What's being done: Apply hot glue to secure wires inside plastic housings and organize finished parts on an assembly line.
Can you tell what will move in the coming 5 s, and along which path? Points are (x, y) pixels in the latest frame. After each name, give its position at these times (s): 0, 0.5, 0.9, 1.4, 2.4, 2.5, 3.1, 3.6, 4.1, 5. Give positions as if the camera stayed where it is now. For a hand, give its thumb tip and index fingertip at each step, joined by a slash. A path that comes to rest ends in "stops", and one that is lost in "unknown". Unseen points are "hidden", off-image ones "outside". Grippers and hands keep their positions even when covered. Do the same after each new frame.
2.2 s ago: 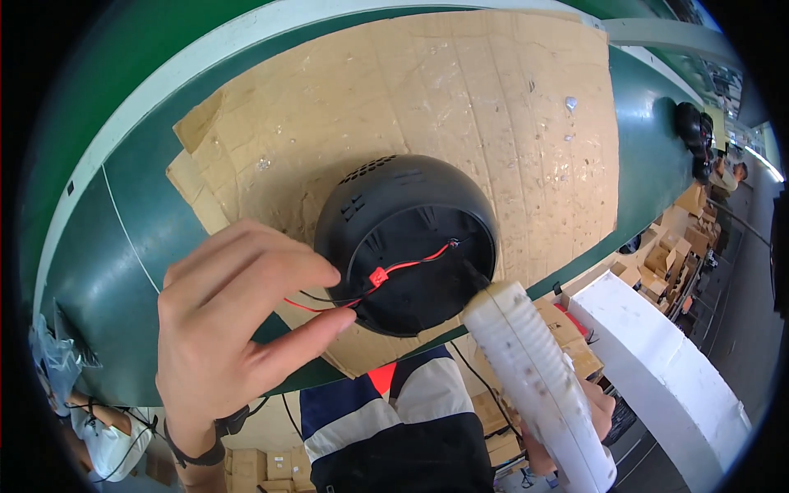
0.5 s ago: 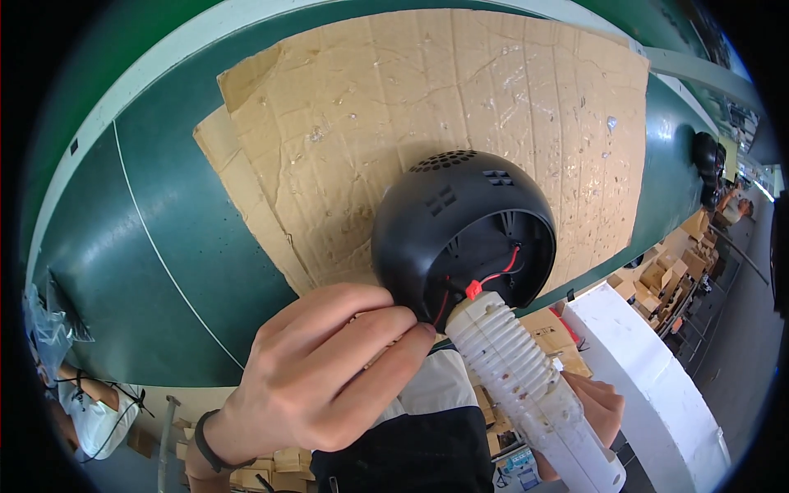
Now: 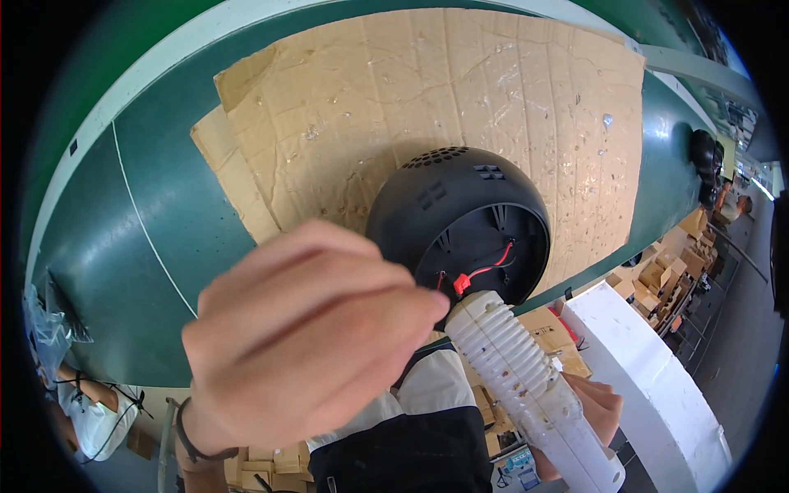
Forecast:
white hot glue gun: (530, 385) (531, 387) (530, 384) (526, 385) (542, 434) (547, 440) (579, 202) (556, 192) stops
round black housing with red wires: (459, 238) (475, 230) (458, 239) (453, 239) (463, 254) (463, 254) (435, 309) (451, 334) (640, 268) (691, 190)
left hand: (398, 308)/(425, 294) (428, 253)/(472, 234) (378, 291)/(402, 269) (373, 358)/(385, 349) (368, 318)/(375, 287) (342, 293)/(347, 256) (390, 272)/(408, 171) (382, 293)/(400, 226) (641, 244)/(632, 224) (613, 240)/(604, 241)
right hand: (505, 410)/(527, 383) (529, 425)/(542, 396) (534, 422)/(543, 389) (518, 424)/(542, 400) (522, 458)/(534, 429) (520, 455)/(531, 427) (531, 229)/(566, 200) (513, 325)/(508, 323) (504, 364)/(504, 356) (636, 283)/(632, 283)

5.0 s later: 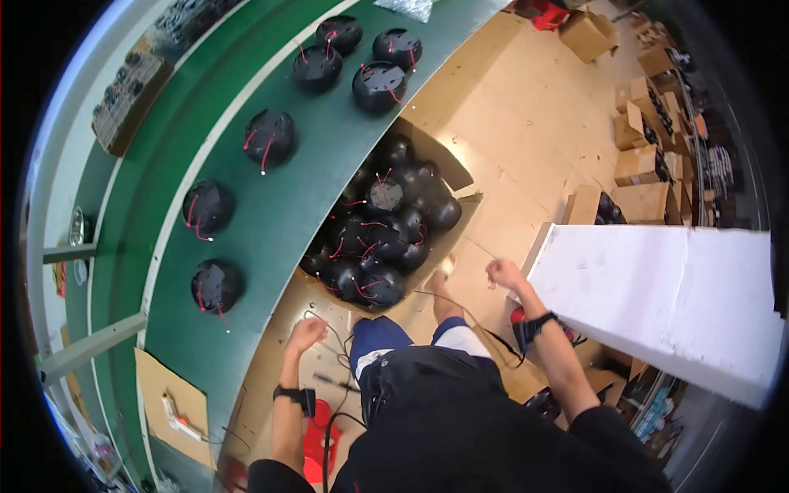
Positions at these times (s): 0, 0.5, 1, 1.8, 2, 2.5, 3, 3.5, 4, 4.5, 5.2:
round black housing with red wires: (380, 86) (380, 86) (380, 86) (380, 86) (380, 86) (380, 86) (380, 86) (380, 86) (380, 86) (334, 130) (321, 154)
round black housing with red wires: (397, 49) (397, 49) (397, 49) (397, 49) (397, 49) (397, 49) (397, 49) (397, 49) (397, 49) (397, 49) (416, 193)
round black housing with red wires: hidden (427, 225) (443, 197) (446, 203) (454, 197) (387, 148) hidden hidden hidden hidden hidden
left hand: (326, 324)/(326, 328) (394, 246)/(347, 246) (452, 246)/(424, 219) (451, 252)/(425, 222) (451, 255)/(424, 226) (449, 253)/(426, 226) (327, 315)/(316, 319) (336, 314)/(327, 311) (400, 112)/(351, 80) (351, 139)/(306, 122) (442, 194)/(396, 183)
right hand: (486, 269)/(485, 272) (437, 241)/(425, 209) (452, 214)/(442, 179) (454, 220)/(439, 190) (462, 217)/(453, 183) (385, 168)/(375, 138) (447, 164)/(446, 154) (454, 158)/(449, 149) (427, 49)/(425, 38) (418, 54)/(418, 42) (419, 51)/(416, 41)

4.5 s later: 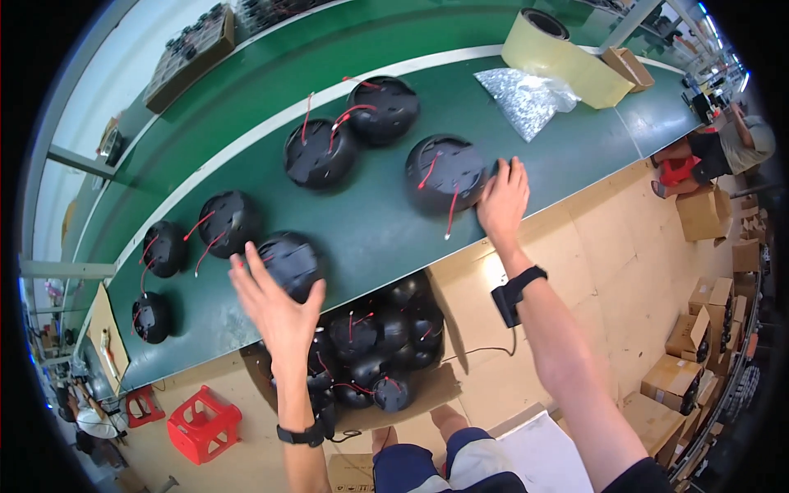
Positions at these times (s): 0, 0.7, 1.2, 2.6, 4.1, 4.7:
round black housing with red wires: (290, 265) (266, 279) stops
round black housing with red wires: (446, 175) (371, 369) (345, 369) hidden hidden hidden
round black housing with red wires: (320, 154) (320, 154) (320, 154) (352, 339) (362, 381) (365, 395)
round black housing with red wires: (382, 110) (382, 110) (382, 110) hidden (294, 374) (271, 400)
left hand: (309, 285)/(246, 247) (399, 386)/(355, 346) (367, 363)/(360, 343) (377, 363)/(325, 325) (273, 401)/(278, 364) (250, 426)/(262, 385)
right hand: (495, 178)/(505, 160) (500, 173)/(504, 156) (503, 181)/(509, 162) (494, 168)/(503, 153) (359, 414)/(351, 371) (362, 426)/(341, 396)

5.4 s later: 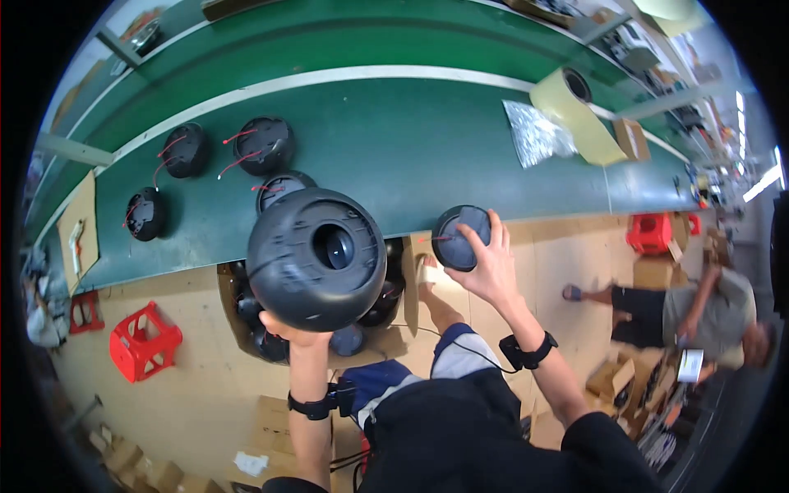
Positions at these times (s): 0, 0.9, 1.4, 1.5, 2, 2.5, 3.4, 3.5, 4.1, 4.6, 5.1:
round black housing with red wires: (286, 195) (286, 195) (286, 195) (286, 195) (286, 195) (286, 195) (286, 195) (286, 195) (286, 195) (286, 195) (300, 221)
round black housing with red wires: (462, 238) (485, 148) (495, 145) (494, 143) (418, 211) (365, 325) (358, 337) (358, 337) hidden hidden hidden
round black housing with red wires: (316, 259) (392, 323) (389, 318) (386, 317) hidden hidden hidden hidden hidden hidden hidden
left hand: (271, 300)/(296, 237) (419, 321)/(373, 315) (410, 308)/(373, 312) (409, 310)/(372, 312) (442, 334)/(439, 337) (407, 340)/(407, 344) (337, 363)/(334, 360) (324, 353)/(320, 350) (255, 193)/(252, 192) (276, 203)/(276, 198) (330, 221)/(268, 208)
right hand: (454, 270)/(459, 225) (498, 167)/(486, 110) (512, 160)/(496, 107) (511, 158)/(495, 105) (462, 229)/(404, 164) (393, 325)/(344, 312) (315, 292)/(302, 293) (356, 277)/(345, 279) (382, 160)/(374, 139) stops

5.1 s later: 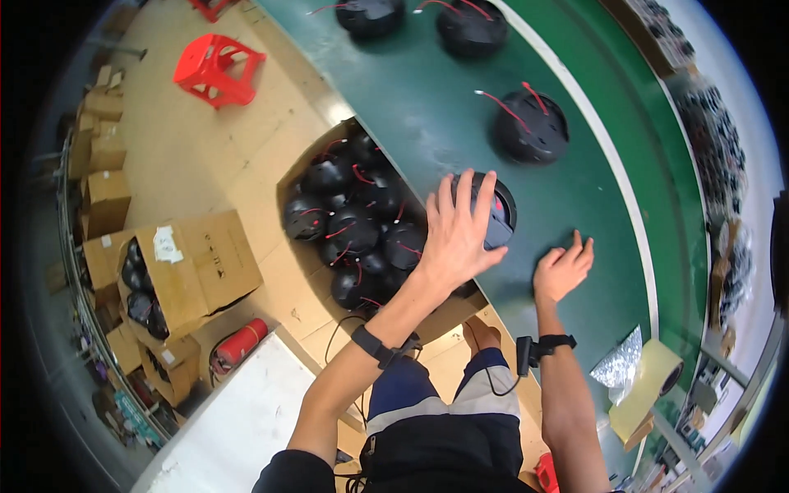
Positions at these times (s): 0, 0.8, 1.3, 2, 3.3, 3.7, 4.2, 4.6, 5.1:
round black housing with red wires: (531, 126) (531, 126) (531, 126) (527, 167) (457, 229) hidden hidden hidden hidden
left hand: (495, 245)/(485, 173) (418, 130)/(409, 111) (504, 117)/(498, 108) (526, 205)/(509, 122) (484, 234)/(474, 209) (386, 121)/(381, 115) (438, 19)/(421, 15) (368, 3)/outside (331, 20)/(329, 7)

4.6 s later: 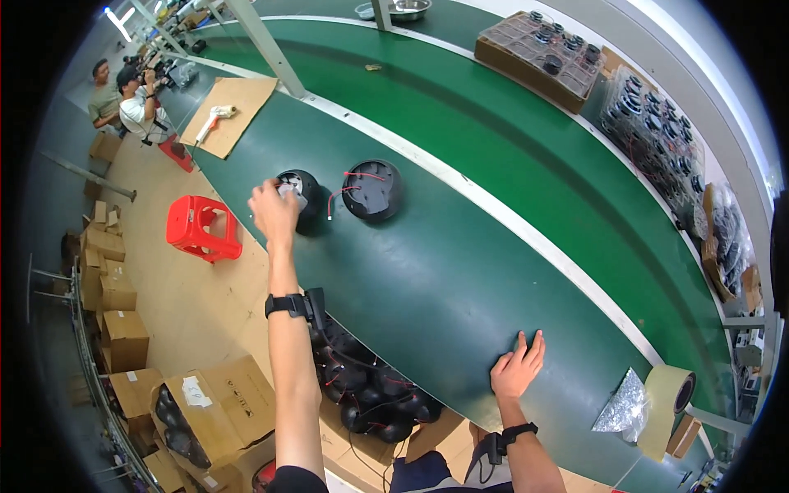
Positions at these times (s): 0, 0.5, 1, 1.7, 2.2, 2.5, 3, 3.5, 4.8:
round black housing with red wires: (297, 197) (297, 197) (297, 197) (297, 197) (291, 204) (406, 232) (510, 303) (581, 414) (581, 414)
round black housing with red wires: (372, 190) (372, 190) (363, 192) (617, 342) stops
left hand: (285, 193)/(276, 182) (265, 213)/(260, 197) (367, 213)/(366, 155) (578, 313)/(586, 248) (305, 201)/(274, 171) (413, 258)/(402, 193) (522, 313)/(511, 258) (524, 456)/(527, 427) outside
right hand: (511, 355)/(522, 334) (512, 355)/(523, 333) (491, 355)/(508, 333) (486, 357)/(498, 338) (500, 360)/(509, 339) (503, 362)/(513, 342) (488, 354)/(503, 337) (529, 453)/(524, 448) (235, 486)/(233, 477)

